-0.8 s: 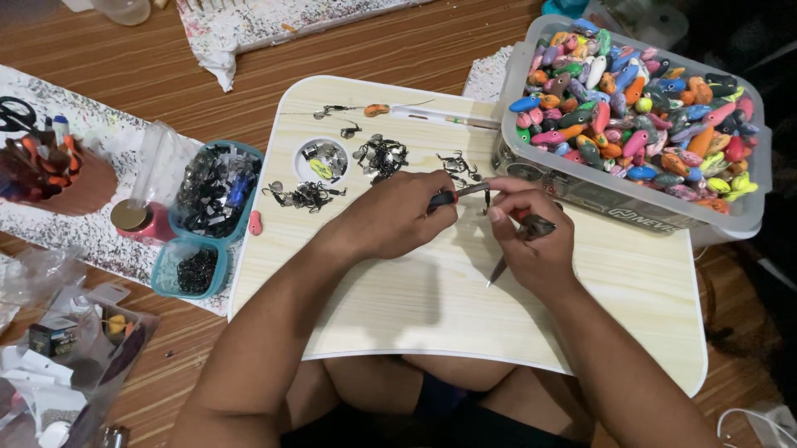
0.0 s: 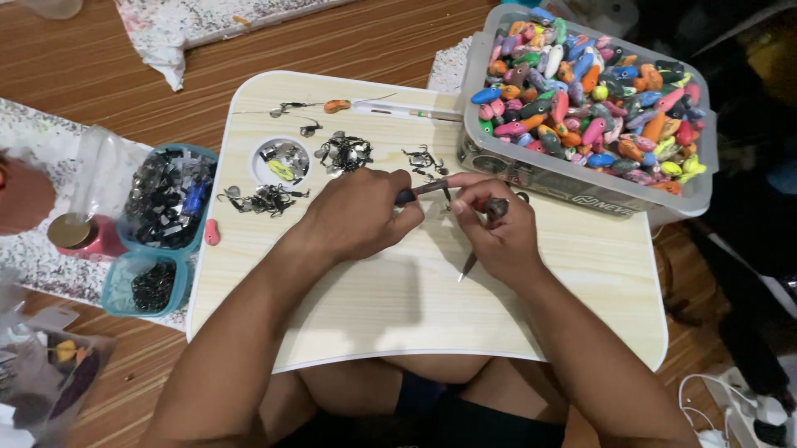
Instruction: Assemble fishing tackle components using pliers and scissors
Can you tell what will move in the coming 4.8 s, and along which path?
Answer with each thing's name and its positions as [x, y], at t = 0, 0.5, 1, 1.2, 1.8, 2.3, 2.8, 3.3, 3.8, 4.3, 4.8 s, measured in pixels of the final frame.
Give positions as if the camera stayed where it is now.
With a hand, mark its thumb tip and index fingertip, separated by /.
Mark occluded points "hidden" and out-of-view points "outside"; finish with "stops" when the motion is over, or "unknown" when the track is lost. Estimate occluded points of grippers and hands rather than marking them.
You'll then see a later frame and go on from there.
dark-handled pliers with red trim: [415, 192] [370, 154] [374, 156] [382, 161] [392, 159] [389, 160] [368, 154] [379, 178] [381, 182] [386, 182] [379, 169]
red-handled needle-nose pliers: [496, 210] [451, 208] [433, 224] [436, 217] [441, 214] [439, 216] [487, 193] [473, 210] [468, 215] [472, 220] [478, 200]
black fishing hook with spinner blade: [447, 195] [408, 159] [409, 158] [416, 162] [425, 163] [423, 165] [402, 163] [411, 193] [413, 196] [419, 201] [411, 181]
left hand: [416, 208]/[400, 206] [383, 163]/[357, 166] [386, 165]/[358, 169] [393, 168]/[365, 172] [403, 167]/[378, 167] [403, 166]/[377, 166] [384, 161]/[354, 159] [392, 188]/[363, 179] [393, 190]/[364, 183] [399, 194]/[371, 183] [393, 178]/[362, 170]
right hand: [455, 202]/[459, 208] [449, 215]/[441, 173] [434, 240]/[424, 178] [435, 233]/[431, 169] [443, 218]/[439, 164] [445, 221]/[442, 168] [472, 206]/[458, 177] [481, 225]/[459, 198] [476, 230]/[456, 209] [473, 230]/[459, 220] [463, 211]/[453, 192]

